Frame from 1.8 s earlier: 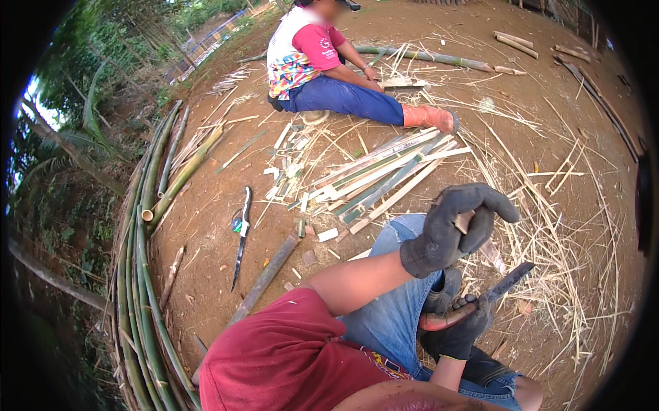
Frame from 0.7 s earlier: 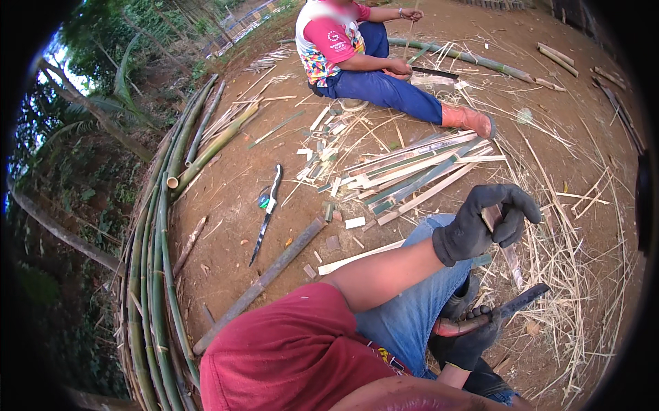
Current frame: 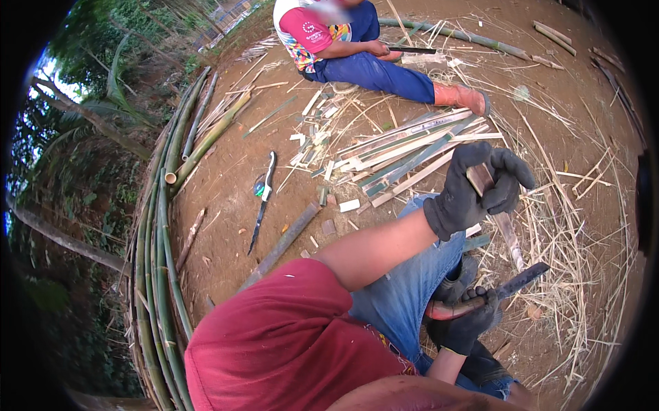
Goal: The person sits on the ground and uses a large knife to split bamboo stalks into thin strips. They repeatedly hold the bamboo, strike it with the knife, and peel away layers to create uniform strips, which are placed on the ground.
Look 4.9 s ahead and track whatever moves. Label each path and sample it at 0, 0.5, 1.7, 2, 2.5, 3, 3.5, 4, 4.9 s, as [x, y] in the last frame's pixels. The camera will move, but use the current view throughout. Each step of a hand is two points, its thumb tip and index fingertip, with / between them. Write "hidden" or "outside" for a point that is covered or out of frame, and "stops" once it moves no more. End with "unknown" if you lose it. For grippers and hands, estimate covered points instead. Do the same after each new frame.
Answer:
flat split bamboo strip: [501, 219] [500, 217] [502, 207] [497, 216] [505, 218] [498, 226] [495, 226] [503, 238] [503, 238]
large knife with reddish wooden handle: [494, 295] [495, 296] [494, 297] [491, 299] [516, 295] [492, 246] [485, 242] [494, 254] [493, 246]
left hand: [478, 139]/[530, 186] [474, 137]/[529, 183] [482, 142]/[516, 174] [479, 150]/[514, 182] [448, 121]/[472, 143] [439, 130]/[458, 135] [440, 129]/[452, 133] [455, 137]/[460, 147] [450, 156]/[461, 160]
right hand: [494, 291]/[488, 291] [495, 295]/[483, 294] [494, 297]/[482, 291] [494, 296]/[482, 294] [507, 298]/[497, 299] [476, 271]/[486, 260] [473, 262]/[487, 249] [481, 266]/[489, 256] [475, 267]/[491, 257]

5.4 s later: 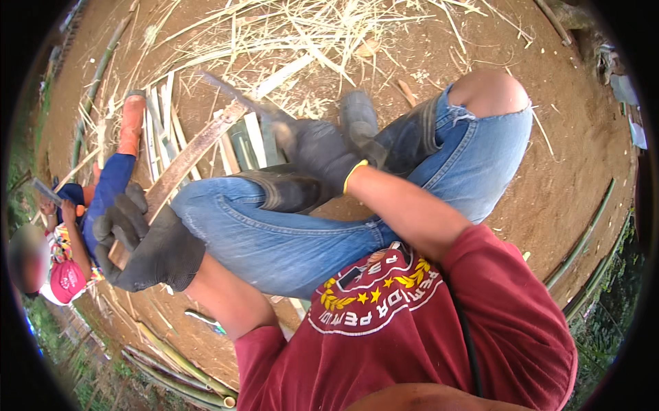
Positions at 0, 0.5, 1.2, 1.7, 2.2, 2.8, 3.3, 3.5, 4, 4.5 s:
flat split bamboo strip: [218, 125] [217, 127] [186, 46] [195, 42] [192, 42] [204, 32] [197, 37] [194, 39] [197, 48] outside
large knife with reddish wooden handle: [263, 111] [277, 104] [309, 66] [320, 70] [300, 73] [332, 79] [334, 92] [335, 91] [382, 217] [382, 217]
left hand: [91, 239]/[89, 208] [97, 237]/[102, 216] unknown
right hand: [269, 139]/[264, 113] [288, 118]/[294, 125] [274, 78]/[278, 67] [288, 81]/[292, 78] [289, 84]/[292, 86] [310, 84]/[312, 89] [313, 91]/[316, 99] [324, 89]/[324, 99] [336, 7]/[309, 15] unknown

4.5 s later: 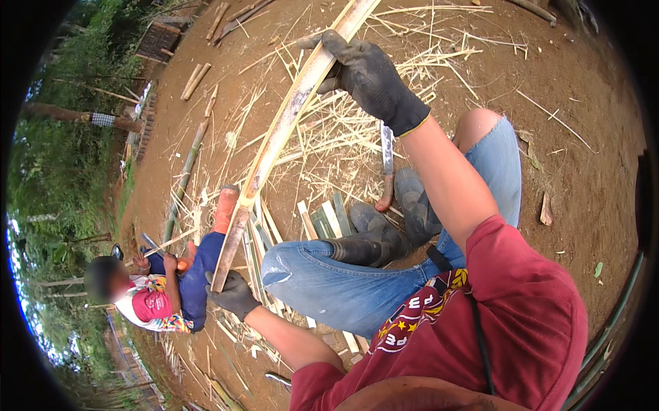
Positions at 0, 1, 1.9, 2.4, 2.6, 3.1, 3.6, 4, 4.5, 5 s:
flat split bamboo strip: [288, 115] [286, 145] [272, 166] [287, 160] [282, 167] [285, 172] [279, 182] [287, 172] [287, 177] [282, 183]
left hand: [210, 279]/[212, 273] [251, 128]/[242, 117] [216, 149]/[228, 129] [171, 153]/[181, 142] [231, 132]/[236, 132] [243, 144]/[257, 137] [214, 166]/[260, 129] [273, 152]/[260, 129] [247, 151]/[253, 131] [161, 173]/[197, 117]
right hand: [335, 38]/[306, 54] [265, 127]/[285, 132] [269, 183]/[264, 147] [279, 156]/[288, 156] [272, 155]/[280, 150] [267, 137]/[275, 133] [264, 153]/[266, 125] [275, 124]/[276, 121] [299, 198]/[310, 199] [302, 200]/[312, 201]

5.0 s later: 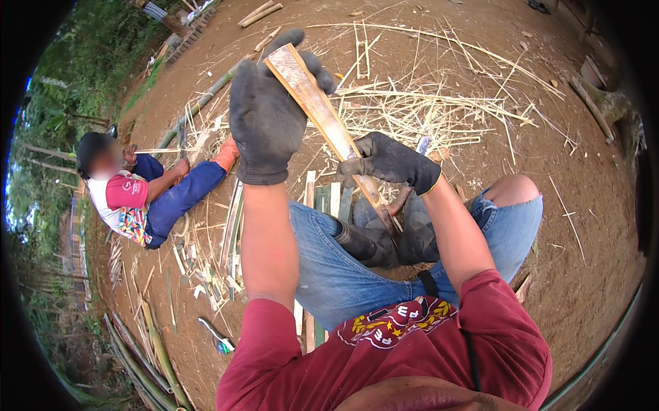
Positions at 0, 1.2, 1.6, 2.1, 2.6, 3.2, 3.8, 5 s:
flat split bamboo strip: [342, 144] [329, 150] [322, 143] [272, 110] [289, 107] [309, 136] [322, 156] [320, 156]
large knife with reddish wooden handle: [420, 154] hidden hidden [415, 167] [420, 169] [434, 151] [314, 171] [360, 173]
left hand: [233, 64]/[300, 34] [223, 21]/[230, 24] outside [154, 100]/[218, 85] [196, 78]/[244, 76] [214, 109]/[251, 109] [226, 134]/[242, 137] [211, 131]/[222, 148]
right hand: [342, 170]/[347, 175] [346, 158]/[334, 150] [346, 157]/[333, 154] [399, 177]/[413, 178] [407, 183]/[426, 174] [418, 151]/[422, 148] [327, 197]/[329, 193] [360, 191]/[363, 191]

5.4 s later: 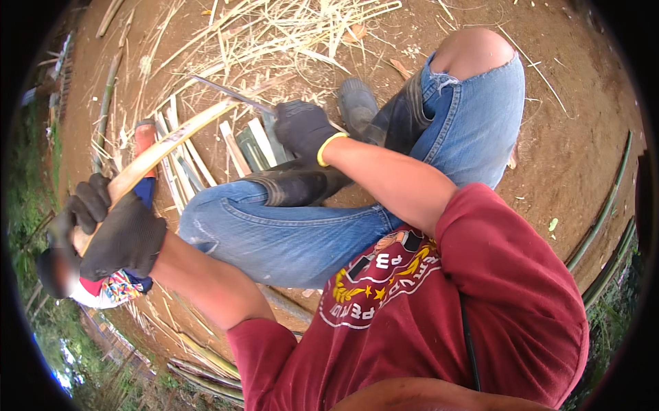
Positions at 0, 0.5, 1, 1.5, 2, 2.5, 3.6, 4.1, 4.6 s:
flat split bamboo strip: [185, 132] [184, 120] [174, 114] [164, 88] [173, 92] [164, 98] [137, 115] [111, 133] [154, 72]
large knife with reddish wooden handle: [263, 107] [268, 101] [278, 99] [302, 91] [310, 99] [329, 95] [259, 41] [231, 56] [321, 25]
left hand: [58, 223]/[75, 225] [59, 207]/[69, 204] [54, 186]/[60, 186] [39, 139]/[45, 139] [39, 163]/[45, 154] [53, 157]/[62, 133] [38, 186]/[61, 150] [42, 216]/[56, 118] [160, 52]/[163, 46]
right hand: [273, 116]/[277, 112] [277, 118]/[280, 115] [292, 115]/[295, 111] [309, 104]/[312, 103] [318, 111]/[322, 111] [333, 110]/[339, 109] [243, 60]/[250, 61] [234, 77]/[241, 75] [307, 26]/[305, 33]

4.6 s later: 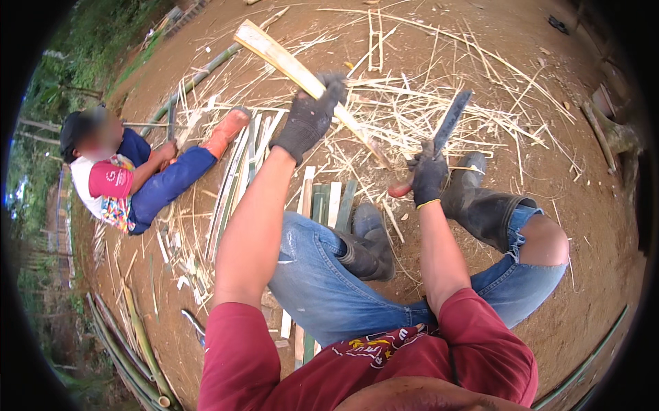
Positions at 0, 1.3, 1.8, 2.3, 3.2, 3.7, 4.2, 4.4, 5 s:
flat split bamboo strip: [321, 92] [327, 111] [344, 120] [346, 107] [367, 152] [424, 137] [386, 138] [382, 146] [384, 119]
large knife with reddish wooden handle: [437, 147] [514, 31] [410, 147] [405, 112] [382, 106] outside hidden [568, 83] [536, 6]
left hand: [340, 84]/[340, 79] [265, 11]/[298, 15] [267, 9]/[288, 23] [339, 109]/[369, 116] [350, 124]/[388, 143] [399, 161]/[421, 201] [353, 192]/[380, 222] [356, 183]/[380, 231] [375, 181]/[406, 201]
right hand: [428, 141]/[422, 145] [482, 32]/[449, 15] [382, 191]/[392, 188] [398, 171]/[398, 168] [429, 108]/[405, 70] outside [584, 43]/[580, 46] [576, 85]/[580, 87] [528, 14]/[503, 25]

